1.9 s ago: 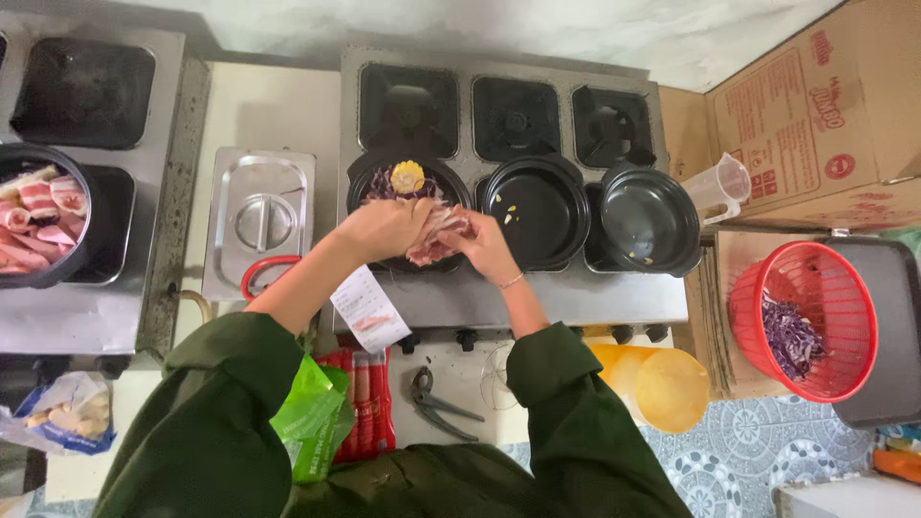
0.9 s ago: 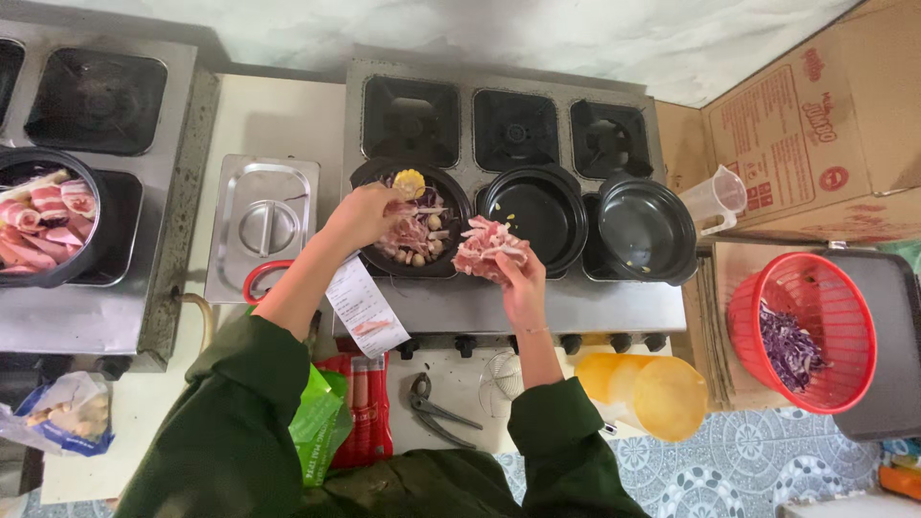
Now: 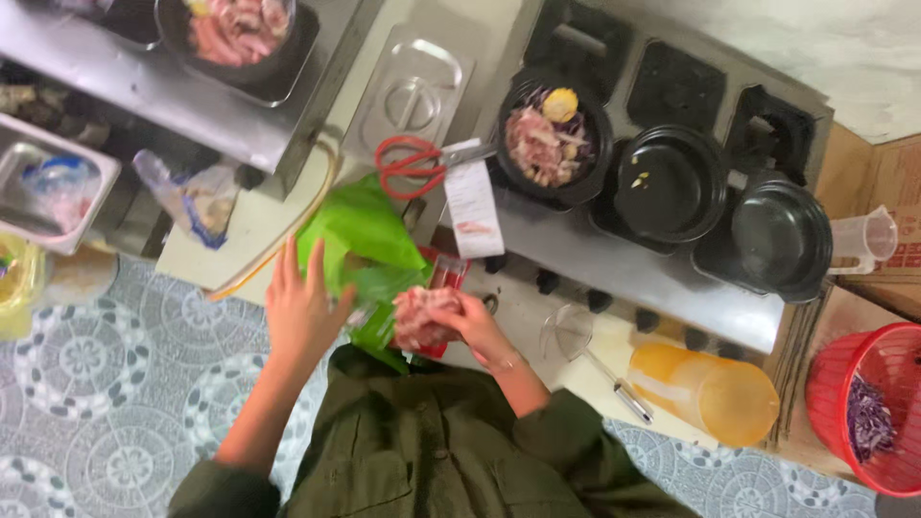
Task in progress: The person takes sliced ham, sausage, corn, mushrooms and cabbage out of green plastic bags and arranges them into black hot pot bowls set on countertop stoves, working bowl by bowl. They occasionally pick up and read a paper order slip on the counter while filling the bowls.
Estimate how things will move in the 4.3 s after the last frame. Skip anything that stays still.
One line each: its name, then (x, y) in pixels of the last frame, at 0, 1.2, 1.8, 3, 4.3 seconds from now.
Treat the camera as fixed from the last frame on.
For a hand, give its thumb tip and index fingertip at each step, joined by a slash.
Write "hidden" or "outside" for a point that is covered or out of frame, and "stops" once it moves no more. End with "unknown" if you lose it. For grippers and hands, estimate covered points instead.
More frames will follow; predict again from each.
plain green plastic bag: (353, 230) (326, 237) (295, 222) (338, 248) (338, 248)
green meat bag with clear window: (380, 309) (380, 309) (375, 305) (445, 302) (458, 314)
left hand: (351, 291)/(319, 247) (300, 238)/(313, 233) (241, 201)/(256, 202) (410, 311)/(404, 293) (438, 328)/(445, 311)
right hand: (435, 309)/(428, 297) (369, 243)/(348, 217) (419, 318)/(433, 323) (430, 297)/(426, 280) (417, 298)/(412, 289)

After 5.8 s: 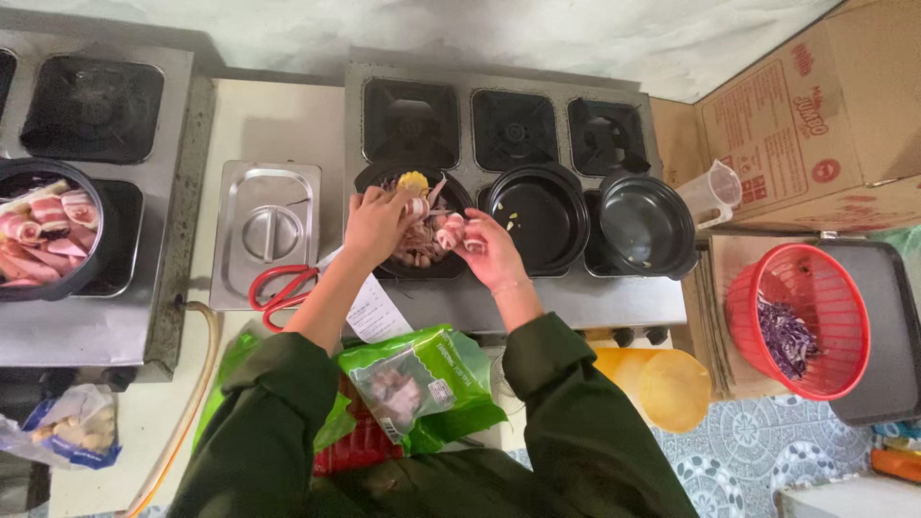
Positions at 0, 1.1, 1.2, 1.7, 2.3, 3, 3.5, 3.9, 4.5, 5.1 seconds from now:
plain green plastic bag: (245, 367) (245, 367) (245, 367) (245, 367) (254, 387) (131, 425) (152, 420) (136, 426) stops
green meat bag with clear window: (420, 386) (420, 386) (420, 386) (414, 379) (383, 399) (214, 395) (196, 398) (179, 399) stops
handful of rolled meat slices: (456, 232) (446, 219) (441, 214) stops
left hand: (415, 214)/(412, 195) (419, 235)/(427, 202) (417, 243)/(418, 200) (369, 361)/(364, 320) (241, 413)/(238, 399) (128, 447)/(123, 444) (148, 400)/(139, 396) (103, 443)/(77, 433) (167, 437)/(111, 437) (357, 316)/(339, 307)
right hand: (471, 226)/(467, 211) (449, 240)/(449, 229) (440, 240)/(443, 227) (449, 369)/(465, 348) (376, 446)/(364, 442) (143, 432)/(152, 424) (197, 409)/(202, 385) (382, 348)/(389, 316) (387, 356)/(383, 323) (391, 362)/(384, 330)

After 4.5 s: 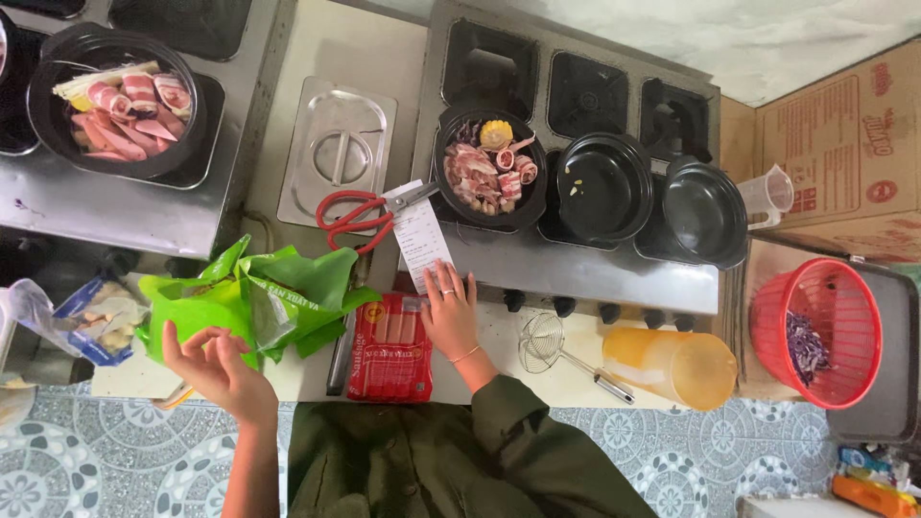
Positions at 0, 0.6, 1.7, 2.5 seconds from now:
white paper order slip: (420, 237) (418, 238) (395, 265) (352, 264)
left hand: (224, 339)/(173, 329) (400, 261)/(383, 250) (374, 323)/(368, 290) (370, 334)/(271, 305)
right hand: (425, 304)/(427, 271) (428, 310)/(427, 278) (472, 274)/(420, 265) (377, 298)/(373, 275)

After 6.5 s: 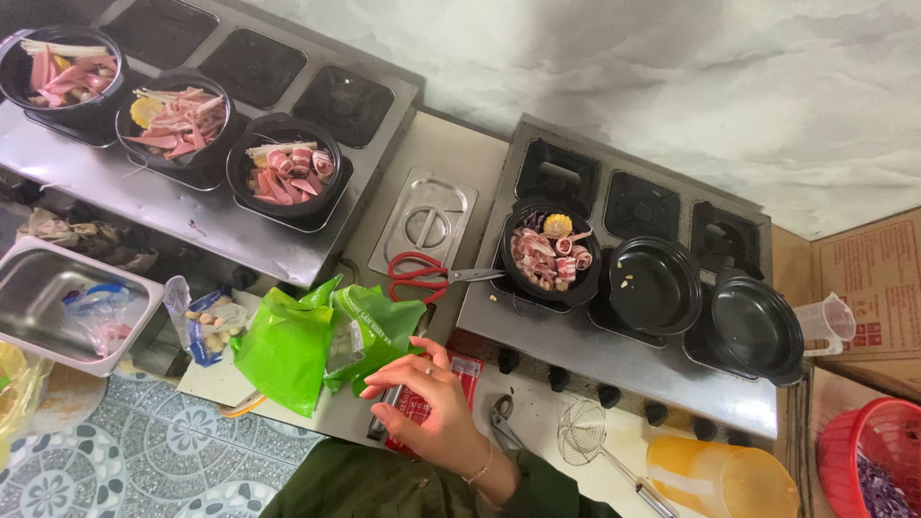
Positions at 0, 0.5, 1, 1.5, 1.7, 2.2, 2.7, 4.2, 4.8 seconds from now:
white paper order slip: hidden hidden hidden (474, 316) (475, 334) (489, 301) (488, 325) (493, 274) (497, 288)
red-handled scissors: (436, 276) (436, 276) (436, 276) (436, 276) (436, 276) (436, 276) (436, 276) (418, 273) (405, 277)
right hand: (374, 411)/(373, 387) (375, 422)/(372, 396) (382, 427)/(378, 401) (430, 394)/(435, 364) (462, 366)/(463, 358) (478, 335)/(489, 323) (488, 362)/(499, 346) (464, 354)/(469, 323) (470, 387)/(476, 359)

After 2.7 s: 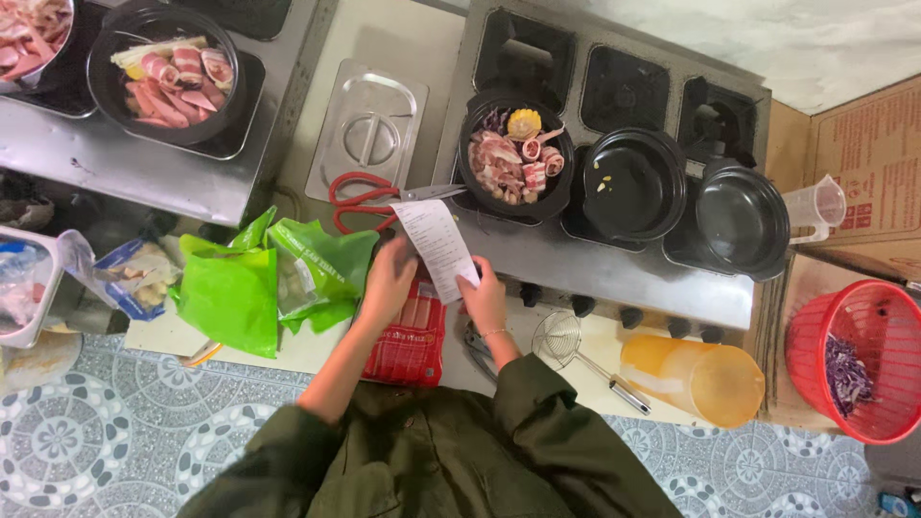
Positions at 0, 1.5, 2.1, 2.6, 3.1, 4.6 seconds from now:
white paper order slip: (436, 249) (431, 189) (437, 206) (413, 249) (413, 249) (469, 253)
red-handled scissors: (381, 200) (366, 189) (350, 195) (371, 229) stops
red sausage packet: (409, 335) (409, 335) (409, 335) (410, 332) (419, 346) (413, 357)
metal citrus squeezer: (476, 347) (476, 347) (476, 347) (476, 347) (476, 347) (492, 293)
left hand: (414, 261)/(404, 238) (384, 212)/(391, 182) (404, 207)/(406, 168) (394, 334)/(368, 312) (402, 323)/(397, 304) (436, 269)/(421, 246)
right hand: (458, 277)/(469, 259) (430, 273)/(432, 239) (440, 305)/(444, 276) (428, 331)/(448, 312) (440, 337)/(445, 327) (493, 320)/(501, 291)

